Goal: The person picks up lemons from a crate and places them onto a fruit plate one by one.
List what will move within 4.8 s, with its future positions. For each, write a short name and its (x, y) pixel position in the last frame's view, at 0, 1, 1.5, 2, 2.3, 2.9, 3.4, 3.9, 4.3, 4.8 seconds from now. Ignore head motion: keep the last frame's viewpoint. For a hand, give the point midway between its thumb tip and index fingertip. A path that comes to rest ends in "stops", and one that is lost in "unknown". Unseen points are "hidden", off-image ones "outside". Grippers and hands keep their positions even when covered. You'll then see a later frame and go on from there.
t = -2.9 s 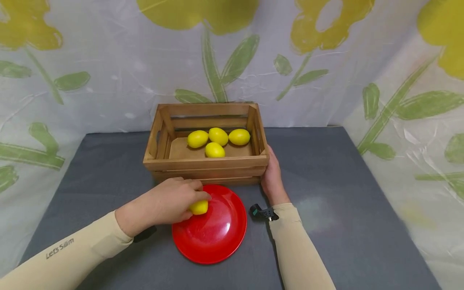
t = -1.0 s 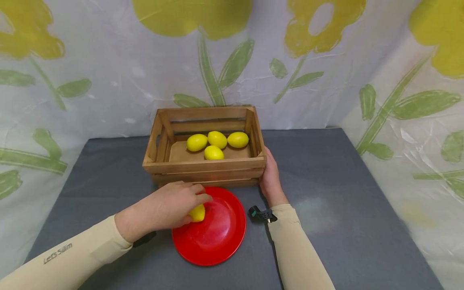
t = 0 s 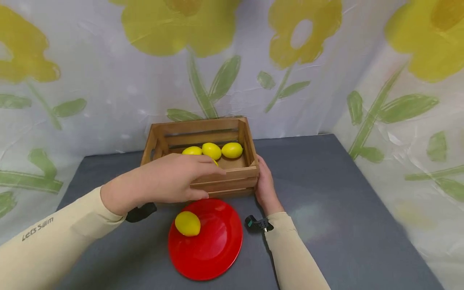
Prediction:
yellow lemon: (212, 163) (212, 163) (212, 163) (211, 166) (211, 166) (209, 168) (208, 168) (202, 165) (197, 160) (191, 159)
left hand: (212, 188) (210, 157) (212, 165) (211, 168) (210, 168) (208, 168) (206, 169) (201, 167) (196, 161) (191, 163)

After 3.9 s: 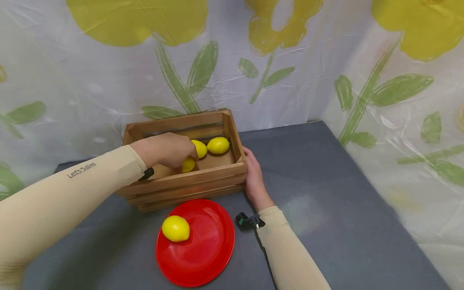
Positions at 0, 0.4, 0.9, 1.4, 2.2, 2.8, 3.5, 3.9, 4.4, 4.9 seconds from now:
yellow lemon: (186, 164) (179, 159) (170, 160) (167, 165) (183, 200) (196, 221) (198, 219) stops
left hand: (184, 166) (178, 161) (171, 164) (170, 169) (185, 203) (195, 223) (197, 223) stops

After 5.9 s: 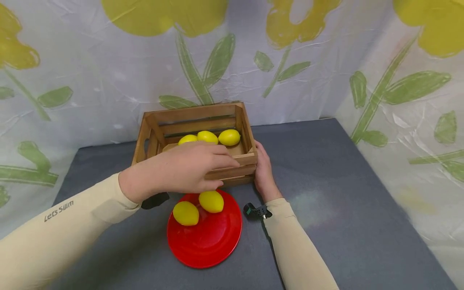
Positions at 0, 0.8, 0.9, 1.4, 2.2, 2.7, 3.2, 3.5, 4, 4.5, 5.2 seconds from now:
yellow lemon: (229, 138) (229, 138) (229, 138) (229, 138) (232, 138) (233, 139) (233, 140) (233, 140) (232, 140) (220, 130) (188, 159)
left hand: (224, 178) (222, 133) (224, 133) (230, 136) (228, 140) (229, 140) (229, 139) (229, 140) (230, 139) (219, 131) (189, 163)

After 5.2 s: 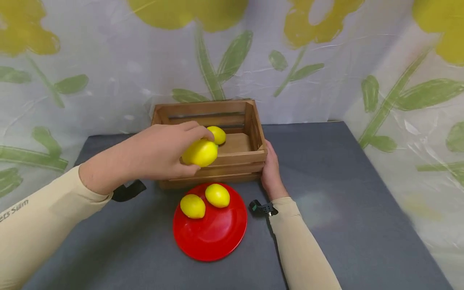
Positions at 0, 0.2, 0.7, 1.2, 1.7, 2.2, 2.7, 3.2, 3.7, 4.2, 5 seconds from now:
yellow lemon: (200, 152) (194, 171) (185, 212) (189, 224) stops
left hand: (201, 156) (195, 175) (185, 215) (190, 227) (191, 229) (193, 229) (194, 229) (193, 230) (192, 219) (205, 164) (215, 126)

